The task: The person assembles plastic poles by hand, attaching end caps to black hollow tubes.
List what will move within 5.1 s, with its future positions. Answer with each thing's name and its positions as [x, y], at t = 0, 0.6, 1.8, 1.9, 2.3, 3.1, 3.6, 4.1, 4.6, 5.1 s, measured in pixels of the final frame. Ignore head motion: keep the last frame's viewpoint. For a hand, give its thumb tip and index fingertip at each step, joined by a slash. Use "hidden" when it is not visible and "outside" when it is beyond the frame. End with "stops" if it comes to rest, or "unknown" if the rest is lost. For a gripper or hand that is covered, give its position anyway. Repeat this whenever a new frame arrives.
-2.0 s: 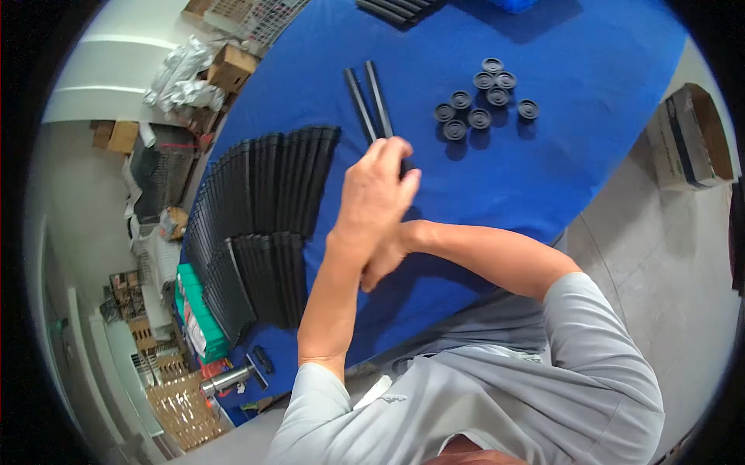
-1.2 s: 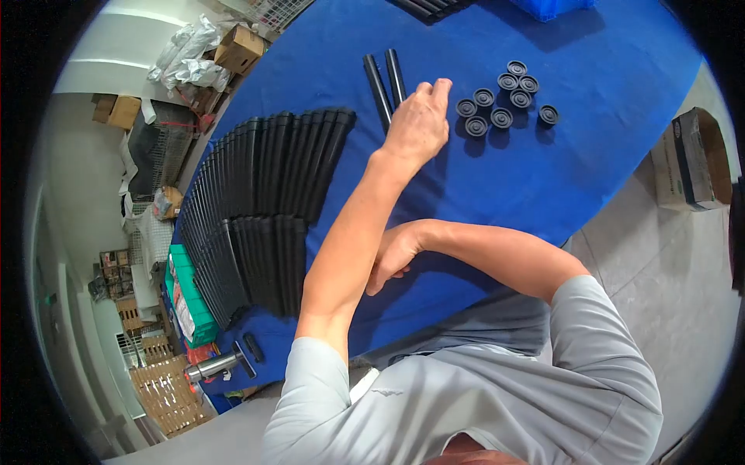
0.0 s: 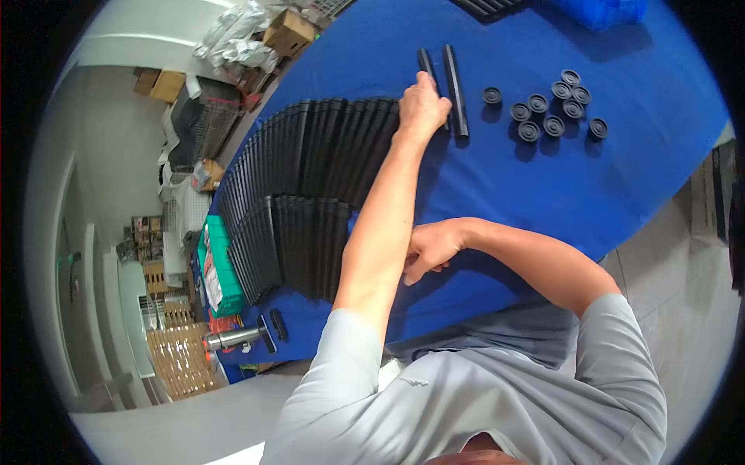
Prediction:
black hollow tube: [433, 86] [360, 257] [398, 250] [394, 252] [397, 250] [359, 258] [383, 263] [390, 262] [388, 256] [386, 246]
left hand: [440, 99]/[428, 85] [359, 261]/[357, 244] [398, 267]/[385, 249] [408, 272]/[383, 255] [398, 272]/[385, 252] [386, 274]/[373, 259] [386, 277]/[401, 274] [394, 270]/[378, 256] [385, 267]/[372, 250] [373, 258]/[387, 236]
right hand: [409, 284]/[422, 276] [398, 260]/[367, 233] [409, 265]/[390, 256] [408, 264]/[390, 253] [413, 265]/[390, 259] [408, 269]/[377, 243] [407, 252]/[392, 249] [410, 263]/[383, 259] [409, 262]/[382, 254] [411, 257]/[392, 241]

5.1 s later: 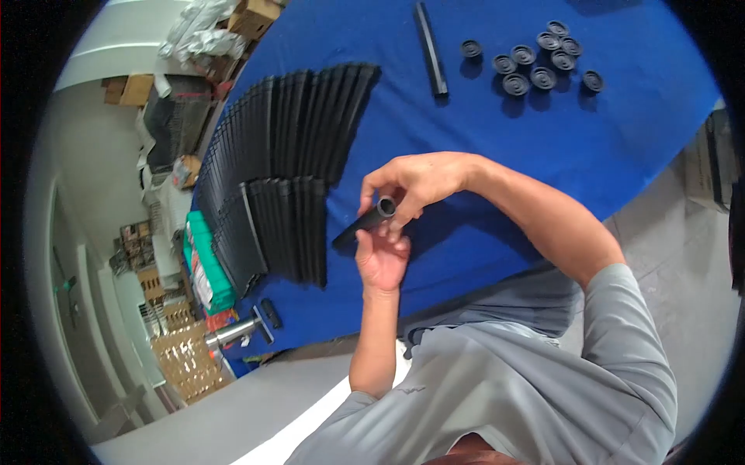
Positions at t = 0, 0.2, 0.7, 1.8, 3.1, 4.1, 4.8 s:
black hollow tube: [367, 222] [368, 224] [367, 226] [370, 262] [345, 240] [332, 235] [332, 234]
round black end cap: [470, 49] [470, 49] [467, 44] [409, 126] [409, 126] [375, 193] [375, 195]
left hand: [354, 237]/[366, 211] [375, 230]/[367, 210] [383, 233]/[372, 212] [352, 269]/[371, 249] [355, 238]/[352, 219] [352, 219]/[339, 213] [354, 214]/[344, 209]
right hand: [394, 234]/[371, 216] [400, 175]/[377, 150] [469, 53]/[466, 49] [394, 267]/[352, 254] [379, 213]/[365, 167] [377, 207]/[365, 190] [378, 207]/[365, 189]

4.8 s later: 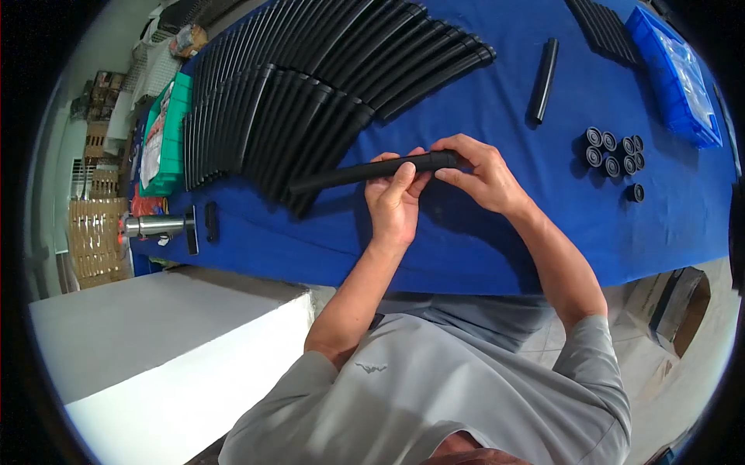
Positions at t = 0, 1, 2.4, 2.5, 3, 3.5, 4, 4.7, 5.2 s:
black hollow tube: [370, 171] [398, 170] [395, 168] [397, 164] [396, 169] [399, 169] [403, 170] [403, 166] [405, 165]
round black end cap: [443, 160] [457, 164] [458, 162] [458, 164] [457, 161] [459, 165] [458, 167] [458, 162] [462, 168]
left hand: [409, 165]/[396, 154] [373, 180]/[373, 160] [374, 178]/[378, 158] [370, 175]/[379, 154] [369, 179]/[375, 159] [369, 174]/[380, 157] [363, 175]/[377, 157] [364, 168]/[382, 152] [369, 168]/[380, 152]
right hand: [441, 173]/[436, 148] [443, 179]/[440, 154] [439, 175]/[436, 154] [441, 177]/[437, 154] [442, 177]/[438, 162] [442, 173]/[440, 154] [442, 186]/[439, 166] [445, 181]/[442, 161] [445, 182]/[444, 159]

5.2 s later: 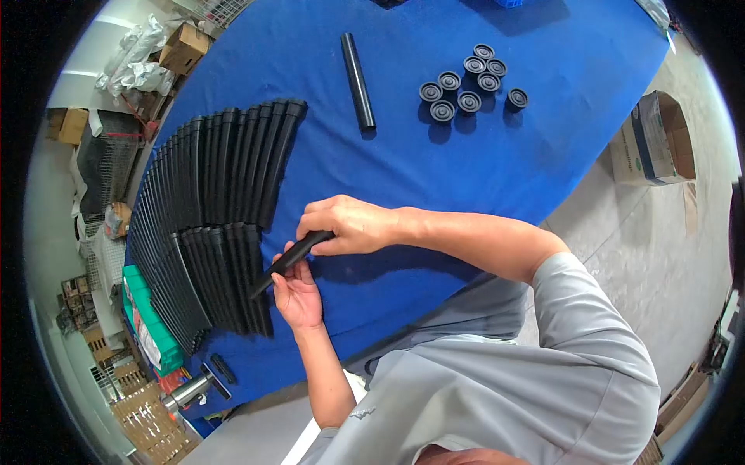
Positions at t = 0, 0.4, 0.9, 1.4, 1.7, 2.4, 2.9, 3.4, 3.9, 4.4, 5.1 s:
black hollow tube: [290, 259] [288, 262] [288, 261] [285, 262] [286, 264] [286, 261] [285, 261] [280, 255] [296, 267] [190, 308] [189, 283]
round black end cap: [322, 235] [321, 233] [321, 231] [321, 237] [322, 235] [321, 229] [322, 232] [330, 181] [317, 207] [175, 255] [177, 237]
left hand: [274, 276]/[274, 257] [273, 279]/[271, 261] [272, 280]/[271, 260] [273, 277]/[273, 257] [274, 278]/[275, 259] [273, 277]/[273, 260] [273, 276]/[274, 258] [253, 303]/[259, 273] [317, 270]/[299, 255] [189, 275]/[178, 273] [191, 255]/[176, 253]
right hand: [318, 256]/[306, 238] [316, 251]/[306, 235] [319, 253]/[308, 236] [319, 254]/[304, 237] [318, 254]/[304, 237] [317, 248]/[306, 231] [316, 257]/[303, 233] [313, 206]/[309, 189] [303, 236]/[298, 210] [304, 231]/[300, 205] [313, 237]/[313, 226]

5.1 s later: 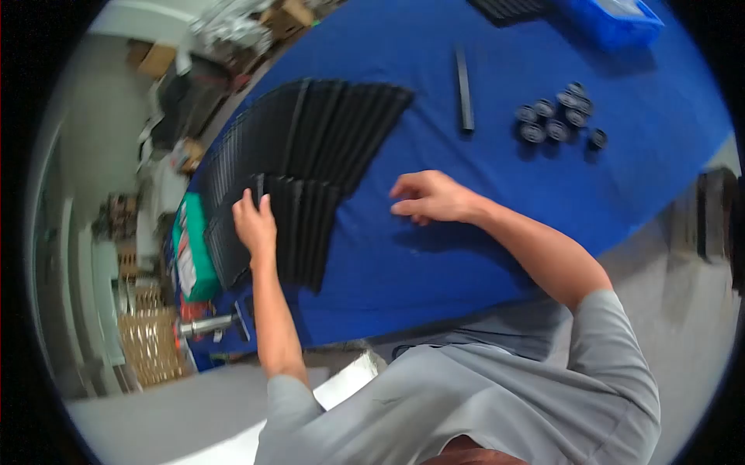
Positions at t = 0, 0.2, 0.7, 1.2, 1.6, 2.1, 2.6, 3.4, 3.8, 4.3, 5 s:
black hollow tube: [464, 88] [464, 88] [464, 88] [464, 88] [464, 88] [464, 82] [376, 180] [388, 243] [355, 244] [383, 236] [388, 248]
round black end cap: [526, 114] [526, 114] [526, 113] [429, 102] [434, 116] stops
left hand: [268, 196]/[253, 191] [372, 155]/[361, 140] [515, 118]/[536, 90] [434, 105]/[425, 86] [421, 105]/[428, 79] [470, 89]/[464, 60] [379, 185]/[369, 157] [388, 252]/[376, 241] [343, 241]/[342, 227] [372, 261]/[377, 267] [390, 259]/[379, 244]
right hand: [396, 209]/[397, 201] [404, 207]/[400, 197] [405, 204]/[401, 200] [407, 210]/[410, 202] [408, 210]/[411, 203] [404, 205]/[403, 199] [402, 210]/[395, 195] [405, 249]/[374, 235] [402, 256]/[374, 229] [404, 232]/[388, 226] [416, 253]/[381, 243]

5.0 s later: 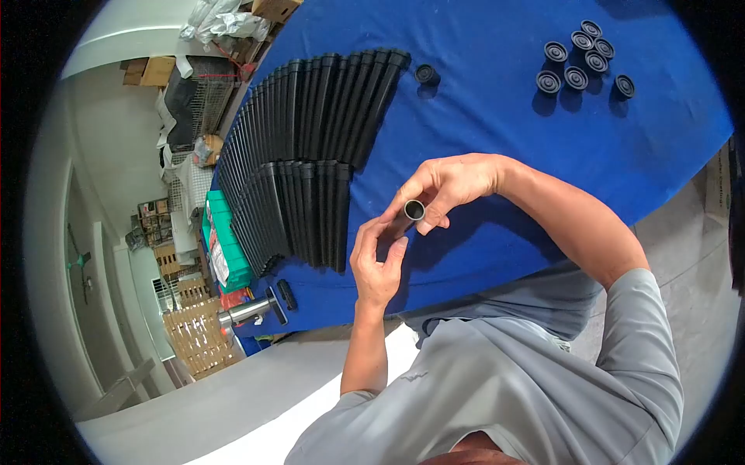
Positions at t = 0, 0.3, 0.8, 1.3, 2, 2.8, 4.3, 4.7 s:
black hollow tube: [399, 227] [397, 225] [400, 223] [394, 221] [362, 223] [397, 238] [374, 192] [352, 200]
round black end cap: [427, 76] [427, 76] [427, 76] [427, 76] [427, 76] [427, 76] [427, 76] [416, 103]
left hand: [403, 238]/[389, 223] [402, 238]/[389, 222] [401, 239]/[392, 218] [396, 235]/[388, 222] [379, 233]/[372, 216] [367, 251]/[390, 232] [395, 188]/[387, 171] [368, 195]/[358, 177]
right hand: [425, 234]/[387, 226] [422, 231]/[388, 223] [421, 229]/[390, 218] [418, 224]/[386, 212] [410, 220]/[379, 192] [422, 228]/[388, 228] [434, 89]/[408, 65] [418, 114]/[401, 95]

